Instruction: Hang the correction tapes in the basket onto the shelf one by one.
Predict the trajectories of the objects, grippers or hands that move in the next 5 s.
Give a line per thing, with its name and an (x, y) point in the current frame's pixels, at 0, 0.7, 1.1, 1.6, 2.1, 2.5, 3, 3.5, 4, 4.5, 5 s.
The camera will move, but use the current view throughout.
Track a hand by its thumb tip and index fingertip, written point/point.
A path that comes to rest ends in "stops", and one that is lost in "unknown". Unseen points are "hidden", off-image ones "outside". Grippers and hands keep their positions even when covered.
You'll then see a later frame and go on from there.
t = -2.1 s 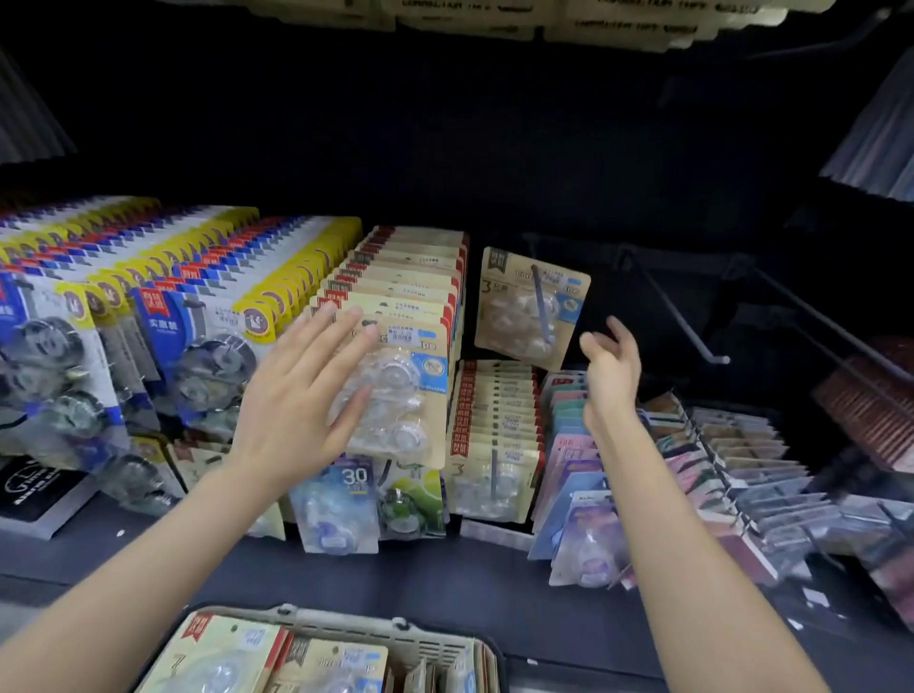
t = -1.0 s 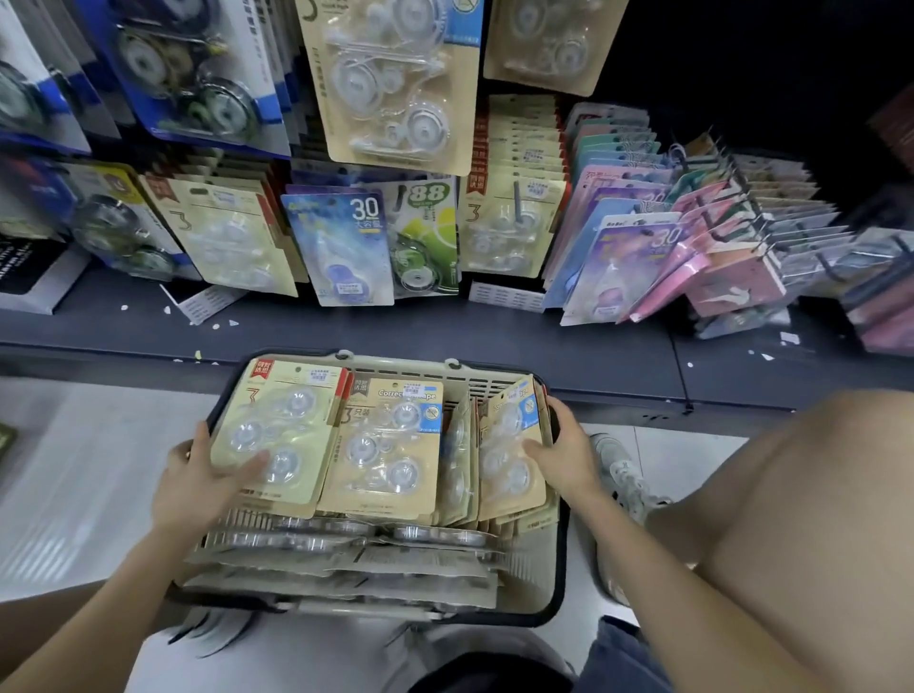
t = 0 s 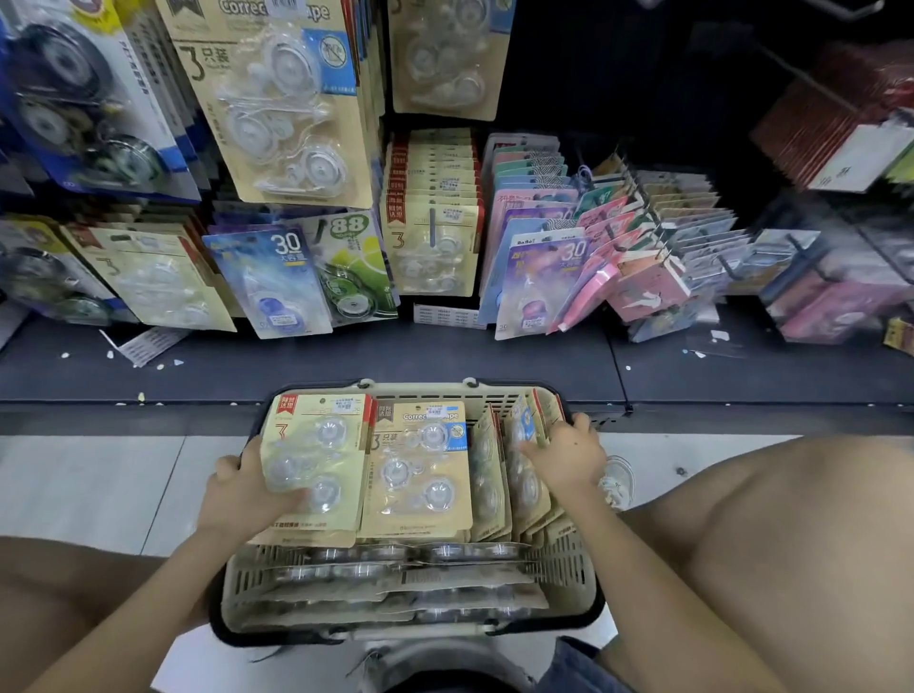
beige shopping basket with black rim: (410, 514) (407, 382) stops
tan and blue correction tape pack: (526, 464) (523, 385) (393, 372) (359, 339) (322, 286) outside outside outside outside outside (516, 117)
tan and blue correction tape pack: (417, 469) (417, 469) (417, 469) (414, 473) (490, 340) (504, 58) (488, 38) (457, 13) outside stops
yellow and red correction tape pack: hidden hidden hidden hidden hidden hidden hidden hidden hidden outside (303, 78)
left hand: (316, 493)/(268, 444) (471, 377)/(438, 366) (403, 367)/(382, 354) (367, 343)/(338, 320) (337, 292)/(301, 256) outside outside outside outside outside (305, 28)/outside
right hand: (522, 440)/(552, 441) (550, 373)/(553, 387) (450, 391)/(458, 408) (408, 446)/(452, 427) (490, 323)/(502, 304) (513, 59)/outside (519, 26)/outside (492, 17)/(504, 4) outside outside (528, 100)/(549, 46)

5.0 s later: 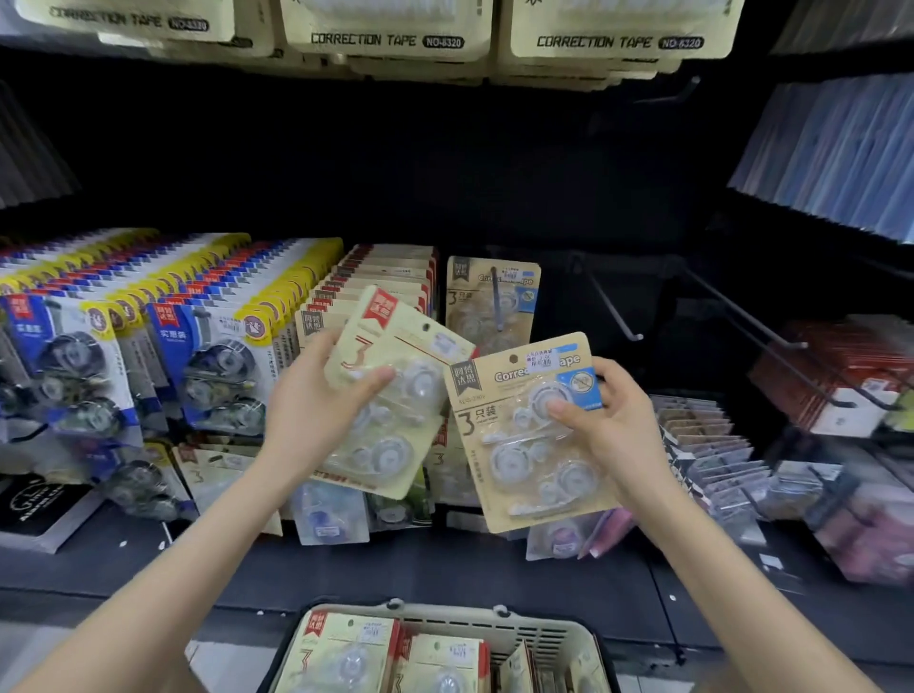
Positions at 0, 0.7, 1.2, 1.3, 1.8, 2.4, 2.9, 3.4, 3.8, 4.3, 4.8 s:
tan and blue correction tape pack: (534, 432) (520, 406) (501, 359) (497, 340) (491, 306) (490, 274) (490, 274) (490, 274) hidden hidden hidden
yellow and red correction tape pack: (386, 393) (368, 316) (375, 300) (375, 295) (368, 283) (494, 388) (519, 403) (489, 338) (492, 317) (492, 304) (492, 304)
left hand: (392, 366)/(367, 338) (359, 288)/(330, 266) (367, 271)/(343, 253) (365, 264)/(342, 245) (359, 249)/(335, 233) (426, 354)/(419, 345) (392, 353)/(367, 326) (394, 354)/(368, 322) (394, 353)/(370, 319) (330, 552)/(311, 529) outside/(294, 639)
right hand: (544, 404)/(557, 372) (534, 367)/(536, 339) (523, 336)/(527, 319) (518, 322)/(523, 309) (528, 300)/(545, 301) (523, 338)/(529, 300) (532, 351)/(545, 315) (511, 309)/(518, 303) (516, 295)/(532, 296) (553, 527)/(554, 520) outside

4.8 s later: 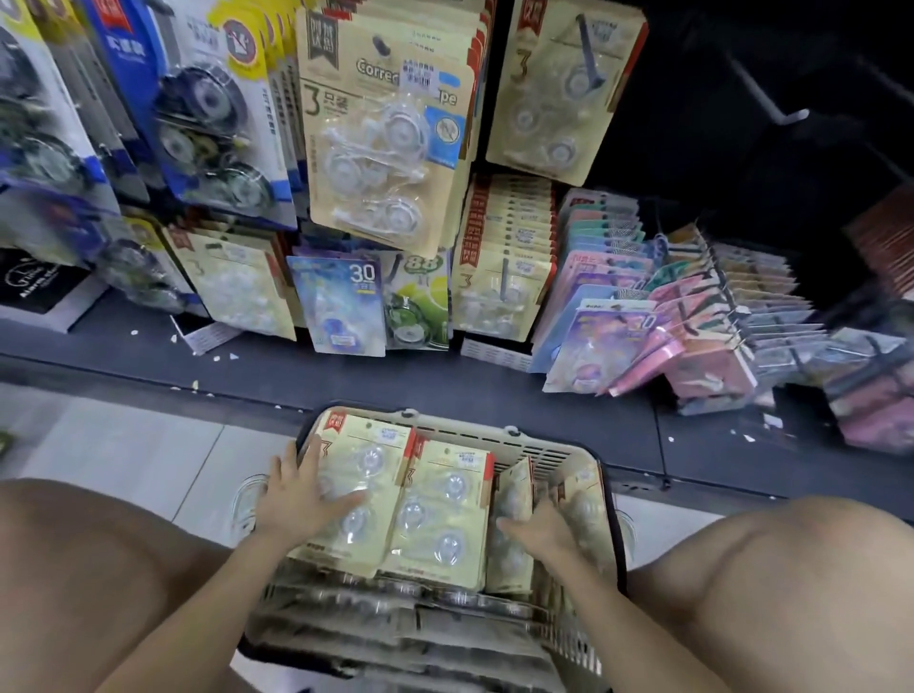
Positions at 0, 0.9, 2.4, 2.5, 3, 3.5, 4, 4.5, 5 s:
yellow and red correction tape pack: (510, 526) (557, 454) (437, 432) (441, 426) (443, 256) outside outside outside outside
yellow and red correction tape pack: hidden (486, 468) (400, 402) (402, 394) (415, 214) outside outside outside outside
yellow and red correction tape pack: (586, 517) (586, 517) (587, 516) (583, 499) (640, 280) (606, 179) (576, 142) (554, 97) (564, 80)
left hand: (373, 486)/(313, 432) (391, 424)/(356, 422) (431, 438)/(408, 404) (433, 430)/(412, 400) (428, 273)/(391, 202) outside outside outside outside
right hand: (498, 517)/(540, 499) (571, 466)/(558, 462) (591, 480)/(588, 486) (591, 460)/(594, 471) (691, 242)/(704, 237) (675, 126)/(682, 117) (644, 93)/(641, 85) (595, 46)/(599, 52) (631, 18)/(651, 50)

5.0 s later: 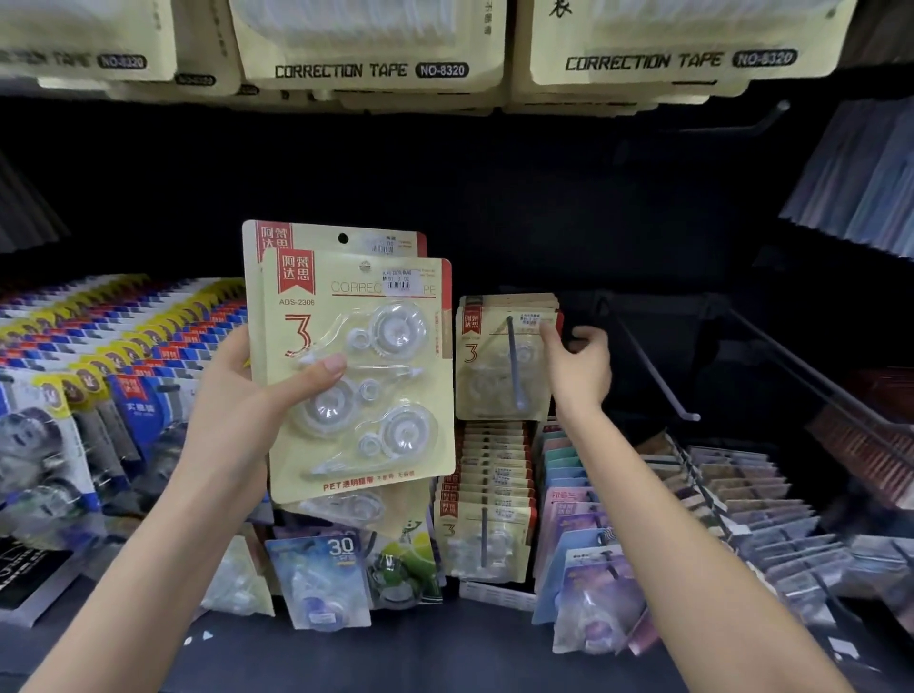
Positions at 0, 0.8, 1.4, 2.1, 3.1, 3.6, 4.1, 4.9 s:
yellow and red correction tape pack: (361, 374) (517, 513) (531, 495) (505, 374) (506, 347) (506, 347) (506, 347) hidden
yellow and red correction tape pack: (336, 340) (344, 389) (334, 382) (350, 361) (461, 446) (541, 494) (520, 454) (505, 366)
left hand: (346, 370)/(318, 319) (324, 418)/(303, 381) (311, 411)/(289, 375) (334, 378)/(317, 347) (445, 467)/(422, 427) (393, 426)/(365, 382) (396, 437)/(375, 393) (396, 439)/(380, 385)
right hand: (545, 320)/(570, 331) (538, 445)/(534, 424) (546, 431)/(553, 420) (527, 344)/(528, 340) (534, 385)/(522, 363) (585, 423)/(573, 417) (563, 408)/(554, 399) (547, 343)/(547, 349)

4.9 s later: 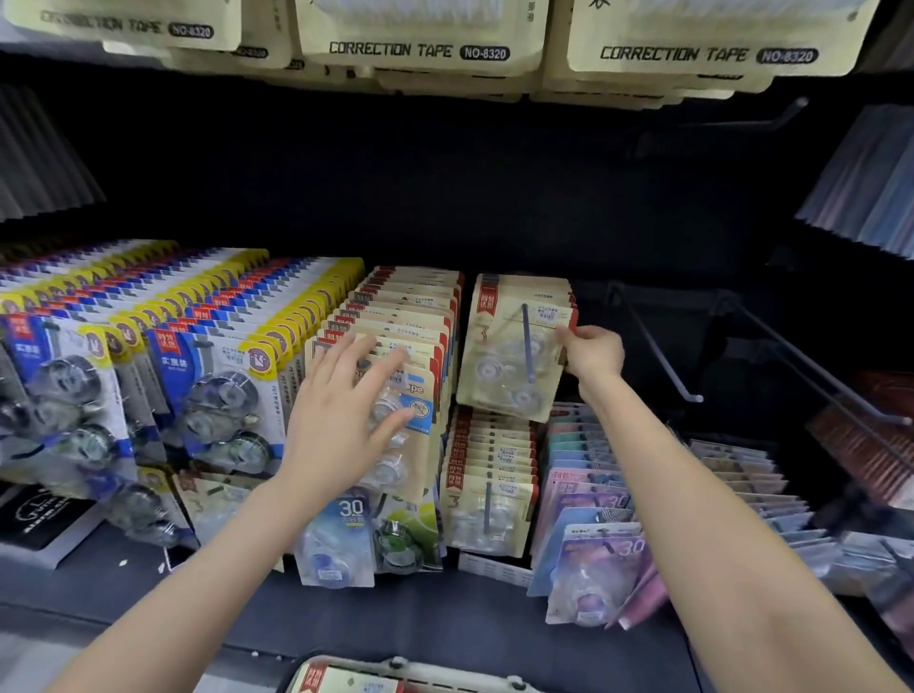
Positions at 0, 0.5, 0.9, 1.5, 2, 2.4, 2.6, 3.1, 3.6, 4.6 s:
yellow and red correction tape pack: outside outside outside outside outside outside outside (300, 645) (343, 430) (367, 359)
yellow and red correction tape pack: (350, 682) (350, 682) outside outside outside (196, 692) (182, 692) (248, 623) (253, 425) (283, 325)
yellow and red correction tape pack: hidden hidden hidden hidden outside outside outside (498, 646) (543, 469) (519, 351)
left hand: (412, 405)/(399, 355) (315, 639)/(291, 626) outside outside outside/(388, 687) (256, 676)/(220, 651) (248, 679)/(214, 649) (309, 622)/(282, 573) (344, 425)/(296, 377) (356, 361)/(315, 316)
right hand: (559, 328)/(558, 334) (548, 618)/(549, 634) outside outside outside outside outside (536, 590)/(537, 606) (598, 422)/(590, 421) (570, 346)/(576, 351)

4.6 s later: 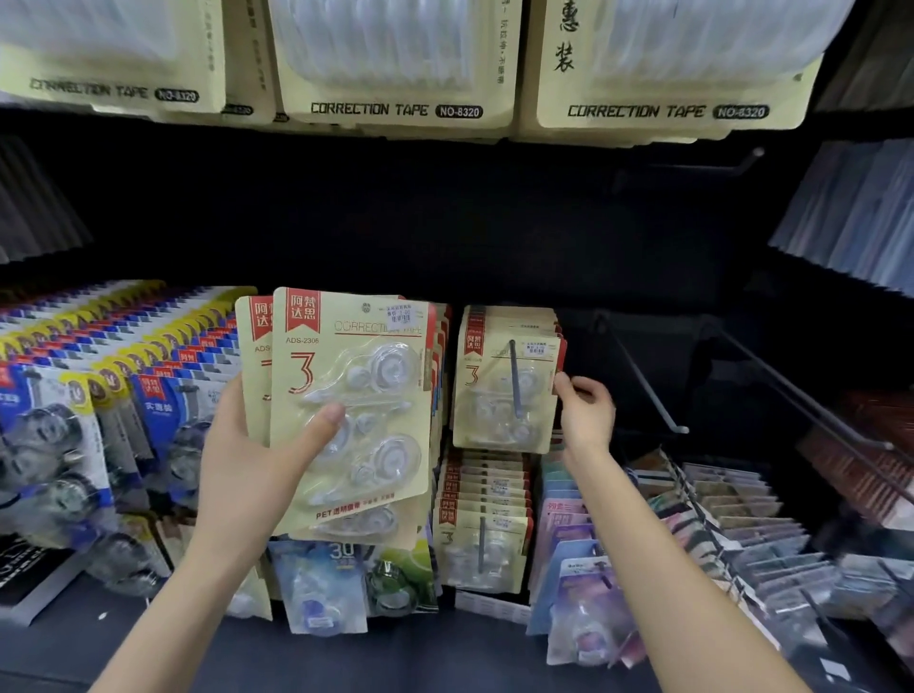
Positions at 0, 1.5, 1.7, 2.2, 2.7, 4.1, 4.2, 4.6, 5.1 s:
yellow and red correction tape pack: (351, 409) (542, 513) (539, 527) (514, 464) (507, 392) (511, 343) (511, 343) hidden hidden
yellow and red correction tape pack: (263, 386) (345, 434) (344, 435) (341, 429) (356, 438) (509, 429) (507, 420) (507, 403) (515, 389)
left hand: (342, 406)/(300, 362) (329, 416)/(314, 387) (328, 421)/(313, 386) (324, 414)/(310, 383) (343, 425)/(329, 400) (406, 444)/(364, 388) (406, 442)/(364, 385) (403, 445)/(366, 384) (317, 672)/(293, 654)
right hand: (558, 375)/(565, 380) (561, 483)/(592, 449) (560, 484)/(585, 456) (550, 430)/(562, 417) (542, 389)/(557, 387) (539, 385)/(545, 380) (536, 377)/(541, 373) (555, 391)/(562, 388) (542, 678)/(543, 688)

